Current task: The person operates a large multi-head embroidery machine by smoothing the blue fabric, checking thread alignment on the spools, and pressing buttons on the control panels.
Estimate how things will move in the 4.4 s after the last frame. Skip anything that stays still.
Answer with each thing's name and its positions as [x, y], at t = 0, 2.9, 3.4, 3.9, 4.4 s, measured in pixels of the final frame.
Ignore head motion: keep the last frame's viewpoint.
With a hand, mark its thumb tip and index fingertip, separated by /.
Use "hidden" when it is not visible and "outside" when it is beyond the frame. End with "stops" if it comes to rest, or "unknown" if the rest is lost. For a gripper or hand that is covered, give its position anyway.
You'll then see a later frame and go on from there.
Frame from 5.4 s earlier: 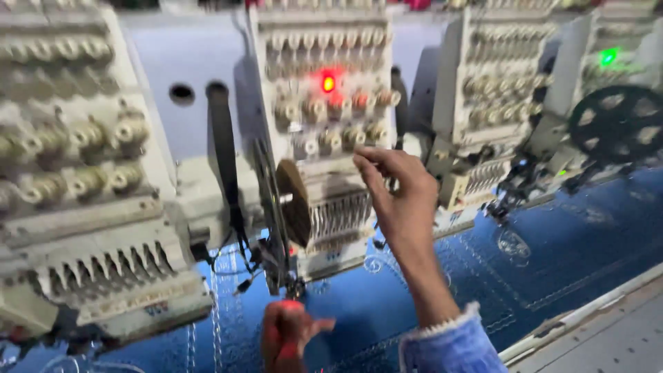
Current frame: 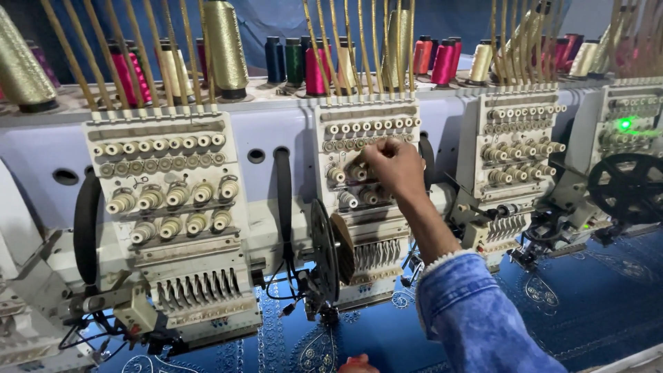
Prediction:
thin gold embroidery thread: [364, 151] [367, 153] [358, 260] [350, 342] [353, 312]
right hand: [360, 156]/[361, 160] [365, 161]/[373, 155] [369, 354]/[364, 354] outside [360, 312]/[353, 314]

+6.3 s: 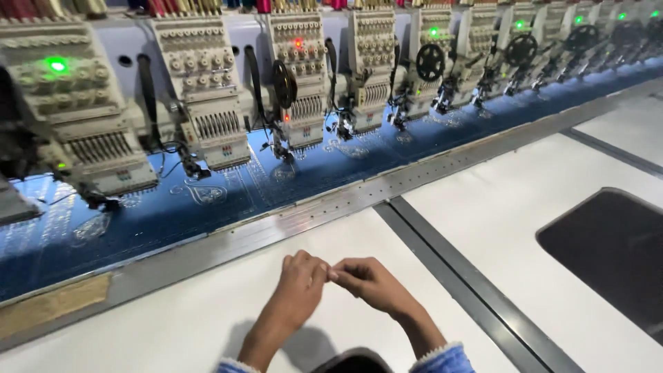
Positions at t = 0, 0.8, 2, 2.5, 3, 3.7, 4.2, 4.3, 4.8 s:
left hand: [322, 268]/[330, 274] outside unknown
right hand: [330, 279]/[329, 291] outside unknown

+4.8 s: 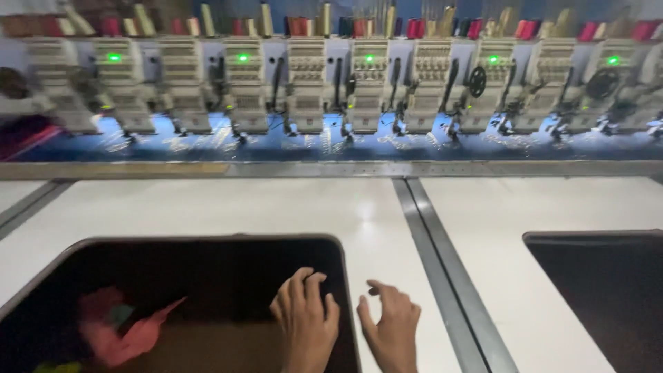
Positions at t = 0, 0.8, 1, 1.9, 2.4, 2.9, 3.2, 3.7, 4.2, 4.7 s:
left hand: [327, 301]/[323, 282] [291, 154]/[290, 145] [307, 143]/[307, 134] [357, 146]/[354, 141] stops
right hand: [362, 302]/[366, 285] [305, 158]/[310, 155] [318, 145]/[322, 142] [360, 142]/[364, 141] [362, 116]/[362, 115] [362, 115]/[360, 116] [361, 112]/[360, 115] [362, 115]/[360, 117] [361, 114]/[359, 116] [364, 120]/[363, 118]

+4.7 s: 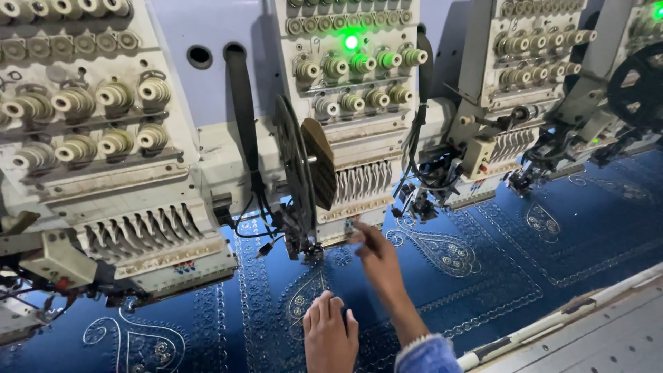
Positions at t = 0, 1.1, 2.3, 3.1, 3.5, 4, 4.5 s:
left hand: [350, 315]/[340, 310] [342, 328]/[336, 304] outside/[253, 354] outside outside outside [197, 366]/[199, 353]
right hand: [359, 247]/[351, 229] [337, 285]/[350, 262] [279, 364]/[308, 325] [216, 347]/[215, 346] [213, 332]/[220, 332] outside/[207, 372] outside

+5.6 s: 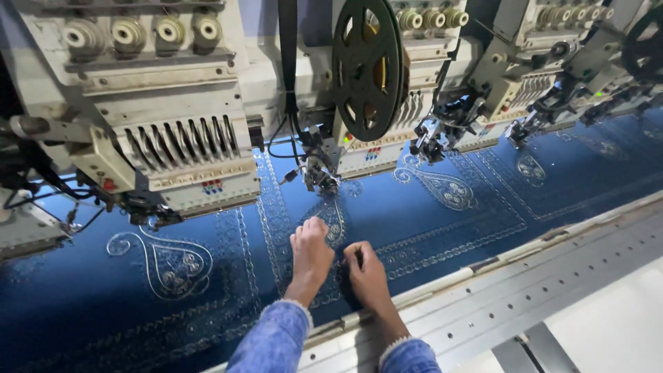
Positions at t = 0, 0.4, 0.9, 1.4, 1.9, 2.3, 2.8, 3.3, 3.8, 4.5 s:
left hand: [319, 242]/[322, 235] [311, 268]/[312, 253] [281, 309]/[290, 308] [181, 330]/[184, 326] [177, 289]/[185, 285] [182, 290]/[183, 282] [181, 286]/[181, 287] [191, 283]/[193, 277] [195, 281]/[196, 278] [195, 287]/[195, 281]
right hand: [350, 244]/[348, 249] [347, 246]/[345, 252] [291, 304]/[294, 311] [239, 321]/[245, 326] [235, 314]/[242, 321] [199, 288]/[194, 267] [198, 297]/[191, 273] [201, 295]/[198, 274] [199, 294]/[196, 272] [217, 291]/[208, 267]

